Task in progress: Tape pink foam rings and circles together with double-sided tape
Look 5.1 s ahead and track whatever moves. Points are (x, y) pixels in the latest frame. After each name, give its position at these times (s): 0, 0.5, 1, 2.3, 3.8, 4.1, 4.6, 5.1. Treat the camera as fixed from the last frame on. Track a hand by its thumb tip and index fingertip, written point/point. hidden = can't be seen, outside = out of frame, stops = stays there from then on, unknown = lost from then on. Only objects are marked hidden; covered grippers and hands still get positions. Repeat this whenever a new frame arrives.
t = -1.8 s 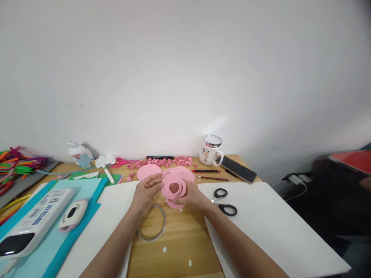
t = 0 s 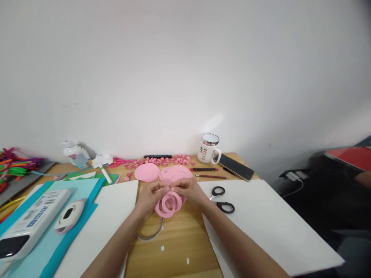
right hand: (172, 190)/(171, 190) (172, 193)/(171, 191) (175, 188)/(173, 189) (177, 186)/(175, 180) stops

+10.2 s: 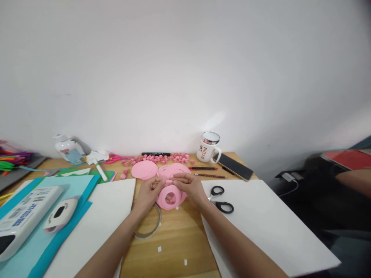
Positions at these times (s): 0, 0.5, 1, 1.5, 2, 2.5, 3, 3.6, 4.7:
right hand: (175, 183)/(174, 177) (174, 183)/(174, 179) (174, 182)/(175, 178) (174, 182)/(175, 178) (172, 185)/(175, 180) (171, 188)/(174, 185) (172, 188)/(175, 186) (173, 186)/(173, 183) (174, 185)/(173, 183)

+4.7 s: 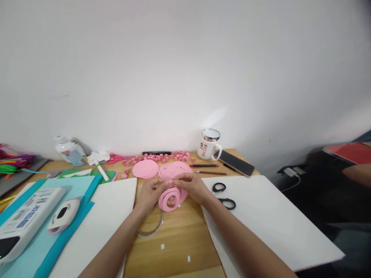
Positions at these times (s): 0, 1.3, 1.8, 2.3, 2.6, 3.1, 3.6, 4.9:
left hand: (171, 183)/(171, 185) (173, 186)/(172, 184) (174, 186)/(173, 185) (176, 187)/(175, 184) (176, 187)/(175, 185) (174, 187)/(173, 185) (176, 189)/(175, 186) (171, 184)/(171, 187)

